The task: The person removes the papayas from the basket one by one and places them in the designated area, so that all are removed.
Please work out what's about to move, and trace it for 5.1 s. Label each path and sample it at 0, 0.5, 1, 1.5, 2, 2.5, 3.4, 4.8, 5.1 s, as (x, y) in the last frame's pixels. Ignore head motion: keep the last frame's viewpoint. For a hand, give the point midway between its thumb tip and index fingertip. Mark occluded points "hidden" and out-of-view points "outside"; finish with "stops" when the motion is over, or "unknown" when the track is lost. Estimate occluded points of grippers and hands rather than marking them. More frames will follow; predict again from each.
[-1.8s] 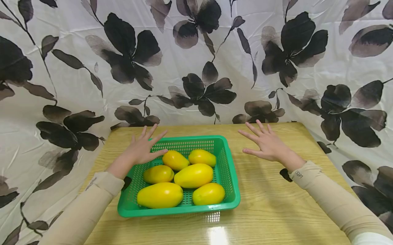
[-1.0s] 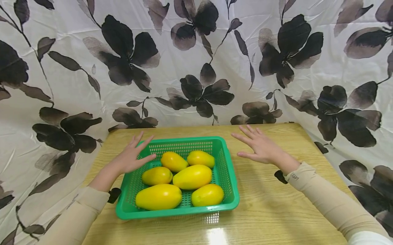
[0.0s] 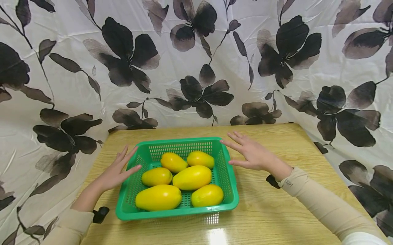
small yellow papaya: (207, 196) (207, 196) (207, 196) (207, 196) (207, 196) (207, 196) (204, 197) (203, 192) (205, 188)
left hand: (134, 155) (131, 157) (126, 159) (127, 161) (126, 163) stops
right hand: (219, 151) (211, 161) (203, 170) (200, 181) (196, 187) (195, 193) (193, 196) (193, 190) (197, 185)

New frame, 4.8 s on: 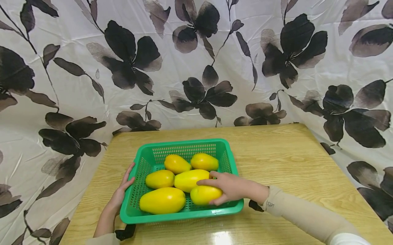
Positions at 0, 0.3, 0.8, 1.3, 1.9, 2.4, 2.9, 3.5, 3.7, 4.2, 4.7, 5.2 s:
small yellow papaya: (207, 195) (209, 190) (215, 183) (222, 176) (236, 161) (241, 158) (247, 157) (249, 157) (249, 158) (247, 160) (245, 162) (245, 165)
right hand: (197, 192) (201, 188) (206, 181) (214, 174) (228, 160) (233, 157) (239, 155) (241, 155) (242, 156) (239, 158) (237, 160) (237, 162)

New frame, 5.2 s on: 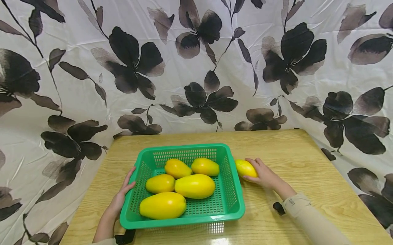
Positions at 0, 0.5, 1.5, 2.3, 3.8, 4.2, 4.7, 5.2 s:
right hand: (237, 167) (238, 168) (237, 166) (238, 158) (218, 156) (212, 156) (201, 158) (193, 163)

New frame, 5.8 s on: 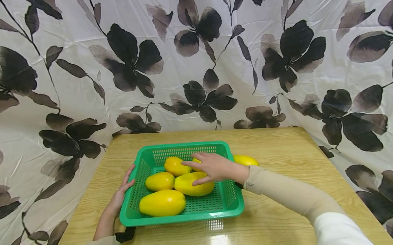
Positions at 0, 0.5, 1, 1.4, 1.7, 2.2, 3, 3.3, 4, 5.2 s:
large yellow papaya: (195, 184) (195, 184) (195, 184) (194, 184) (196, 186) (197, 186) (197, 182) (198, 172) (206, 163) (226, 158)
right hand: (182, 173) (177, 178) (177, 183) (176, 186) (178, 190) (180, 190) (181, 185) (182, 176) (189, 166) (209, 158)

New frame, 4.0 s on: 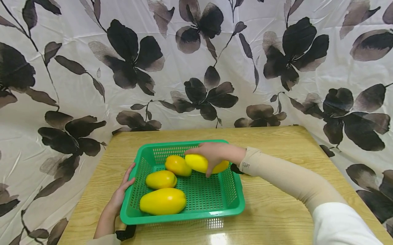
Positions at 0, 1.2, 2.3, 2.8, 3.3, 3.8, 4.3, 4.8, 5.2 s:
large yellow papaya: (207, 162) (228, 156) (252, 154) (263, 153) (270, 154) (275, 159) (277, 164) stops
right hand: (189, 165) (209, 156) (234, 150) (244, 149) (251, 150) (256, 153) (259, 158) (258, 161) (257, 161)

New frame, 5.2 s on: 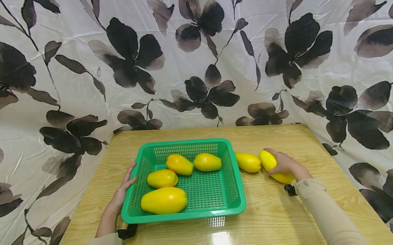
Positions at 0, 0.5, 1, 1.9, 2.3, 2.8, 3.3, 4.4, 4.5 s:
large yellow papaya: (277, 167) (275, 168) (274, 177) stops
right hand: (258, 160) (256, 159) (253, 152) (231, 143) (218, 142) (199, 145) (188, 149) (189, 159) (189, 160)

